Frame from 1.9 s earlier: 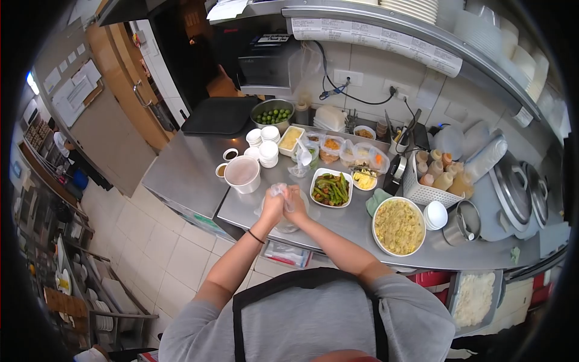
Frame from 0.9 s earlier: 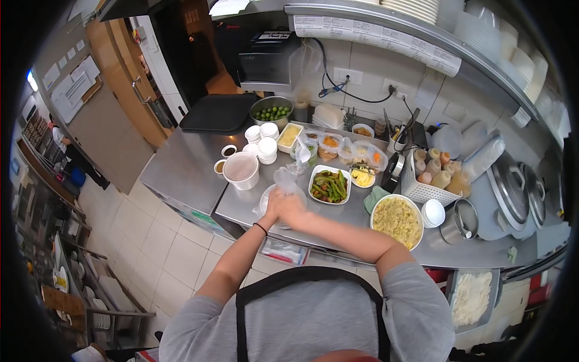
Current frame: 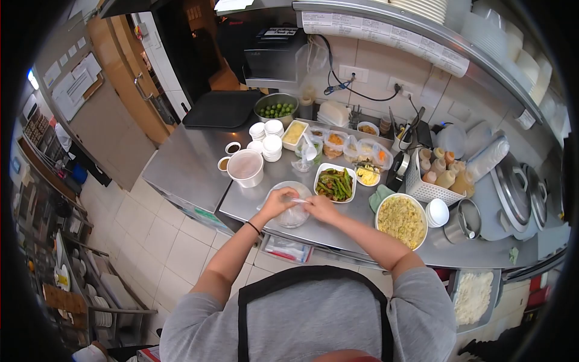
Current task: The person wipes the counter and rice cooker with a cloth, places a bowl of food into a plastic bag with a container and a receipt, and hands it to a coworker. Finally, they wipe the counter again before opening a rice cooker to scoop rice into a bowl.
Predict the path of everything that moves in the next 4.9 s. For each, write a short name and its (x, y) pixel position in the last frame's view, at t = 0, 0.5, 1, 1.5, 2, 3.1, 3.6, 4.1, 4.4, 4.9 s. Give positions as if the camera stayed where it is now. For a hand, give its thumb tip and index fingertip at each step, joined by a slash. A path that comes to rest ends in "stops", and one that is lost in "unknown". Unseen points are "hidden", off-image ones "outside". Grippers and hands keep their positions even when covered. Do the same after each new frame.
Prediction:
left hand: (294, 201)/(297, 193) (298, 194)/(298, 199) (299, 207)/(291, 205) (293, 209)/(292, 206) (291, 208)/(292, 202) (282, 188)/(280, 185) (283, 190)/(281, 184) (285, 187)/(285, 183) (289, 193)/(284, 189) (291, 194)/(290, 188)
right hand: (303, 203)/(304, 200) (302, 204)/(304, 192) (313, 219)/(313, 220) (303, 192)/(303, 195) (284, 194)/(282, 194) (287, 188)/(288, 184) (289, 188)/(291, 186) (294, 187)/(294, 185) (296, 193)/(296, 189) (298, 193)/(297, 190)

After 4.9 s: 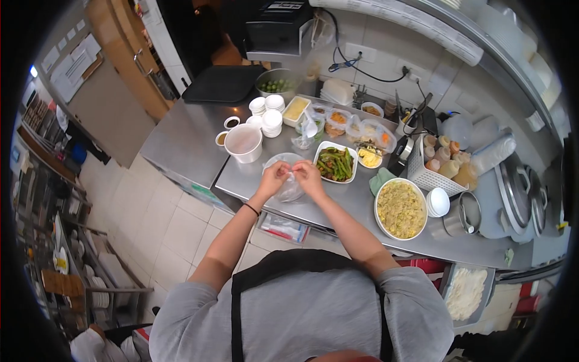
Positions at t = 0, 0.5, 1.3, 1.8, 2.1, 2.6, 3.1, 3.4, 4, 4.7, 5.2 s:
small white order slip: (309, 128) (309, 128) (309, 128) (309, 128) (309, 128) (309, 128) (307, 127) (306, 115) (304, 123) stops
left hand: (288, 172)/(288, 165) (285, 168)/(282, 159) (283, 164)/(286, 163) (282, 162)/(284, 163) (285, 159)/(288, 164) (279, 154)/(279, 157) (332, 136)/(322, 131) (299, 121)/(296, 118) (285, 136)/(280, 132) (257, 290)/(252, 290) (266, 292)/(265, 292)
right hand: (296, 171)/(295, 167) (291, 168)/(292, 166) (288, 163)/(290, 162) (289, 148)/(287, 147) (285, 152)/(285, 156) (351, 159)/(358, 158) (374, 170)/(375, 170) (377, 173)/(377, 174) (327, 190)/(324, 187) (276, 231)/(275, 231) (279, 226)/(279, 225)

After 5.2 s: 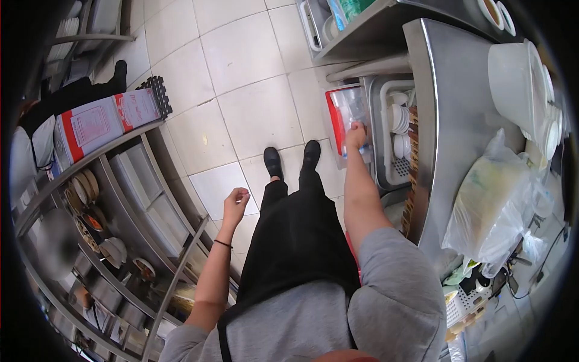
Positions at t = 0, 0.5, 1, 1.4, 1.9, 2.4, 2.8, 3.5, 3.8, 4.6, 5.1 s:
food container wrapped in a knotted clear bag: (490, 206) (490, 206) (490, 206) (490, 206) (490, 206) (490, 206) (490, 206) (490, 206) (490, 206) (531, 268) (479, 59)
large translucent plastic carrier bag: (351, 118) (323, 135) (277, 319) outside (372, 361) (342, 353) (373, 346) outside (314, 285) (405, 343) hidden
left hand: (248, 193)/(246, 190) (270, 183)/(265, 178) (268, 282)/(294, 282) unknown
right hand: (348, 124)/(349, 122) (302, 153)/(302, 154) (344, 292)/(364, 283) (468, 341)/(471, 338) (426, 358)/(429, 345) (381, 337)/(387, 329) (464, 326)/(467, 326) (433, 284)/(445, 261) (366, 279)/(370, 261) unknown

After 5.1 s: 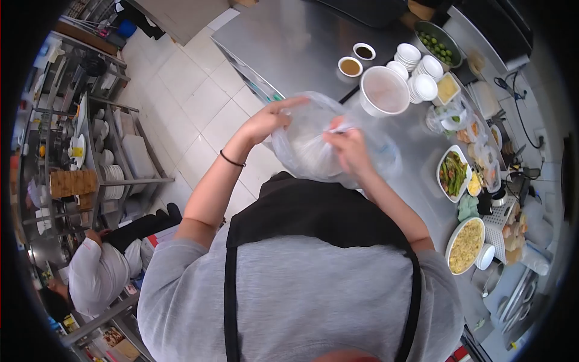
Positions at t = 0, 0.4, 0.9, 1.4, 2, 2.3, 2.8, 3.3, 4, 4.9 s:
food container wrapped in a knotted clear bag: (317, 149) (248, 64) (284, 28) (294, 32) stops
white round tub with clear lid: (384, 91) (384, 91) (384, 91) (386, 94) (275, 13) (257, 37) (251, 33) stops
large translucent plastic carrier bag: (330, 143) (244, 55) (279, 39) (276, 39) (247, 36) (269, 31) (263, 30) (269, 34) (271, 35) (261, 39)
small white order slip: (455, 117) (455, 117) (455, 117) (455, 117) (455, 117) (455, 117) (455, 117) (455, 117) (457, 124) (278, 4)
left hand: (292, 122)/(311, 102) (198, 30)/(213, 5) (218, 25)/(229, 6) (216, 21)/(230, 4) (213, 19)/(226, 1) (208, 3)/outside (203, 1)/outside (208, 5)/outside (261, 41)/(263, 23) (245, 34)/(244, 33)
right hand: (326, 134)/(332, 122) (268, 47)/(265, 42) (284, 17)/(292, 11) (396, 105)/(397, 106) (283, 3)/(285, 2) (267, 23)/(268, 25) (263, 20)/(265, 15) (470, 118)/(470, 103) (462, 110)/(467, 114) outside

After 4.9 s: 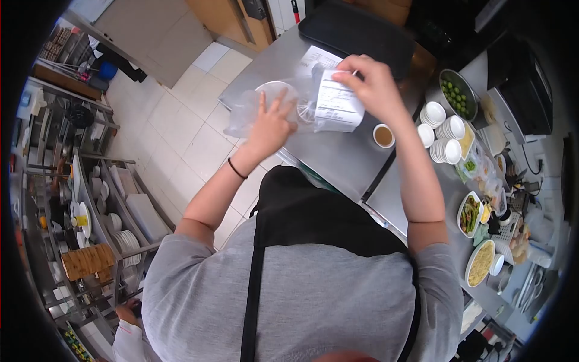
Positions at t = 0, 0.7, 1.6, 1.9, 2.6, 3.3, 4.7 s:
large translucent plastic carrier bag: (285, 107) (305, 119) stops
small white order slip: (339, 100) (312, 119) (312, 119) (312, 119) (312, 119) (312, 117) (310, 113)
white Mann Hann receipt papers: (318, 62) (324, 65) (320, 67) (316, 67) (315, 68) (319, 68) (337, 46)
left hand: (289, 125)/(288, 124) (269, 109)/(269, 103) (297, 62)/(310, 55) (294, 65)/(314, 62) (284, 104)/(272, 98) (295, 116)/(284, 112) (279, 111)/(282, 104)
right hand: (340, 75)/(342, 71) (330, 53)/(325, 43) (327, 68)/(325, 70) (343, 57)/(346, 58) (327, 61)/(337, 62) (330, 66)/(341, 69) (344, 37)/(345, 34)

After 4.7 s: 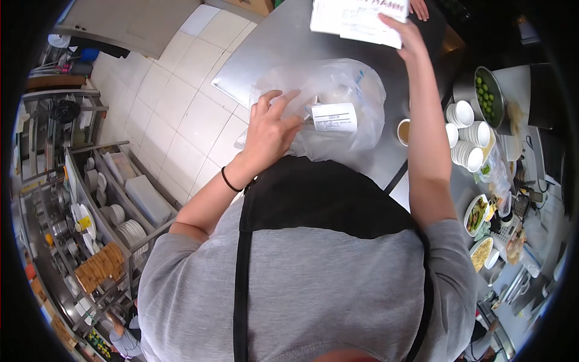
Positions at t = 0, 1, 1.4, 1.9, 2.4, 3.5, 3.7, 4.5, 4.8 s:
food container wrapped in a knotted clear bag: (342, 93) (342, 93) (342, 93) (338, 96) (334, 100) (383, 11) outside (414, 8) (414, 8)
white round tub with clear lid: (279, 93) (279, 93) (279, 93) (279, 93) (283, 100) outside outside hidden hidden
large translucent plastic carrier bag: (318, 109) (311, 107) (323, 106) (306, 106) (318, 85) outside outside outside outside
small white order slip: (334, 118) (334, 102) hidden hidden hidden hidden hidden hidden hidden
white Mann Hann receipt papers: (359, 18) (397, 81) (293, 120) (338, 113) (323, 103) hidden hidden hidden hidden
left hand: (296, 122)/(301, 115) (325, 95)/(325, 88) (323, 164)/(327, 154) (246, 102)/(243, 83) (213, 28)/outside unknown
right hand: (380, 17)/(379, 11) (420, 93)/(427, 83) (351, 112)/(335, 103) (365, 102)/(357, 93) (398, 118)/(429, 116) (426, 247)/(426, 247) (403, 261)/(404, 261) (395, 283)/(399, 282) (404, 290)/(408, 288)

